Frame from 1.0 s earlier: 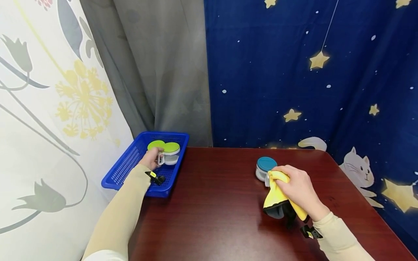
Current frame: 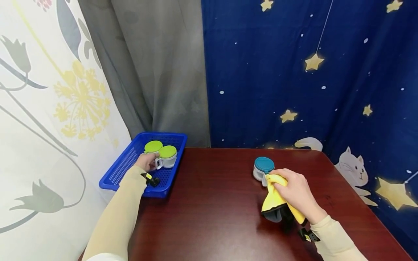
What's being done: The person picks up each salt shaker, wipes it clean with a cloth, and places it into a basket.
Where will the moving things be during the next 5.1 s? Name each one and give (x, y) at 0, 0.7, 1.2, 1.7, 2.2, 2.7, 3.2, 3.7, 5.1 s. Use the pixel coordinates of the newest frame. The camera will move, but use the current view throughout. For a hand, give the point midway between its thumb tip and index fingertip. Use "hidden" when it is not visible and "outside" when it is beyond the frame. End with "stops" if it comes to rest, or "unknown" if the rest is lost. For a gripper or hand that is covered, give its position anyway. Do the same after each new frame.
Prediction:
salt shaker with teal lid: (263, 168) (263, 168) (263, 168) (263, 168) (263, 168) (265, 168) (265, 172) (259, 173) (237, 174)
yellow and dark gray cloth: (277, 199) (278, 201) (282, 204) (283, 205) (290, 208) (291, 212) (290, 214) (280, 210) (242, 209)
left hand: (155, 157) (162, 145) (190, 149) (226, 164) (256, 176) (265, 175) (261, 174) (254, 173) (228, 180)
right hand: (268, 179) (270, 181) (273, 183) (277, 185) (284, 188) (286, 191) (285, 193) (274, 189) (235, 197)

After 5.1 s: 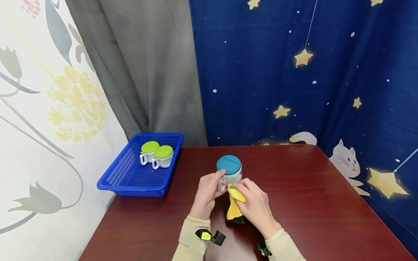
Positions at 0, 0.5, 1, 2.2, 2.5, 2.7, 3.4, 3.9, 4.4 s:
yellow and dark gray cloth: (235, 204) (234, 205) (239, 191) (238, 204) (238, 199) (238, 191) (236, 191) (239, 201) (240, 200)
left hand: (221, 176) (219, 179) (219, 183) (214, 180) stops
right hand: (229, 192) (228, 193) (234, 180) (233, 194) (235, 188) (236, 180) (236, 180) (240, 187) (240, 180)

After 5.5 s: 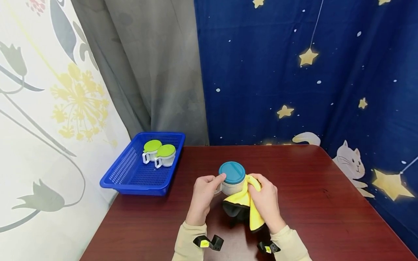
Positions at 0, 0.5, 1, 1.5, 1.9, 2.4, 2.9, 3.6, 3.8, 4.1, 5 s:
salt shaker with teal lid: (233, 178) (233, 178) (235, 180) (236, 182) (236, 183) (237, 184) (235, 183) (236, 188) (234, 188) (233, 187) (237, 196)
yellow and dark gray cloth: (244, 201) (244, 203) (250, 191) (253, 193) (252, 204) (251, 204) (251, 204) (256, 189) (255, 193) (253, 204) (252, 182)
left hand: (216, 183) (217, 182) (218, 182) (219, 183) (218, 183) (218, 182) (218, 180) (222, 183) (220, 183) (218, 183) (222, 188)
right hand: (245, 180) (244, 182) (248, 172) (248, 172) (246, 182) (247, 183) (247, 182) (242, 171) (241, 175) (239, 182) (240, 168)

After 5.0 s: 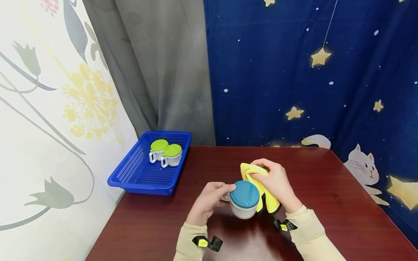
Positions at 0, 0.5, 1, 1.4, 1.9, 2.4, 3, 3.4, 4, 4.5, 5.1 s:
salt shaker with teal lid: (244, 199) (246, 201) (246, 201) (243, 192) (237, 181) (237, 176) (238, 178) (236, 177) (236, 180) (241, 179) (237, 180)
yellow and dark gray cloth: (259, 186) (258, 184) (267, 202) (264, 201) (257, 195) (256, 186) (256, 187) (248, 183) (249, 188) (259, 186) (250, 186)
left hand: (229, 191) (228, 194) (230, 193) (228, 186) (221, 181) (224, 182) (226, 184) (228, 185) (227, 189) stops
right hand: (247, 170) (242, 176) (242, 186) (243, 181) (249, 175) (250, 170) (251, 171) (243, 180) (243, 179) (254, 170) (242, 179)

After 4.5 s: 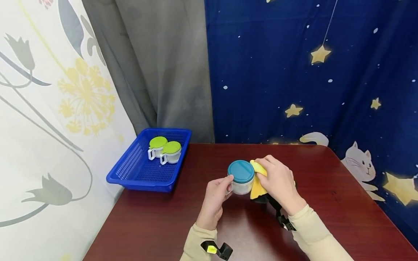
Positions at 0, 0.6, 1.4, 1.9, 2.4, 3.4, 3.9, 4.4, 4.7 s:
salt shaker with teal lid: (241, 176) (238, 177) (240, 178) (240, 178) (239, 181) (238, 179) (237, 178) (236, 188) (237, 189)
yellow and dark gray cloth: (259, 183) (250, 183) (254, 184) (253, 184) (246, 184) (249, 182) (248, 182) (244, 185) (242, 184)
right hand: (254, 167) (242, 176) (245, 170) (244, 170) (235, 179) (242, 164) (239, 165) (228, 176) (229, 176)

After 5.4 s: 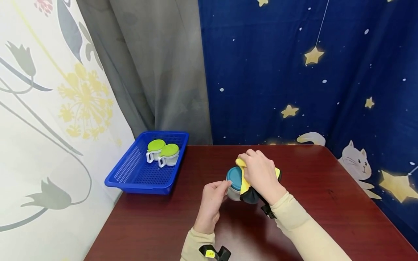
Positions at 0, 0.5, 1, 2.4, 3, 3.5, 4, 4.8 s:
salt shaker with teal lid: (235, 182) (230, 181) (209, 171) (152, 155) (146, 164) stops
yellow and dark gray cloth: (246, 183) (252, 178) (265, 177) (299, 182) (312, 186) (316, 188) (320, 189) (319, 195)
left hand: (223, 189) (215, 187) (194, 175) (137, 152) (129, 160) (131, 163) unknown
right hand: (238, 163) (246, 162) (260, 160) (293, 167) (305, 170) (310, 171) (315, 172) (314, 175)

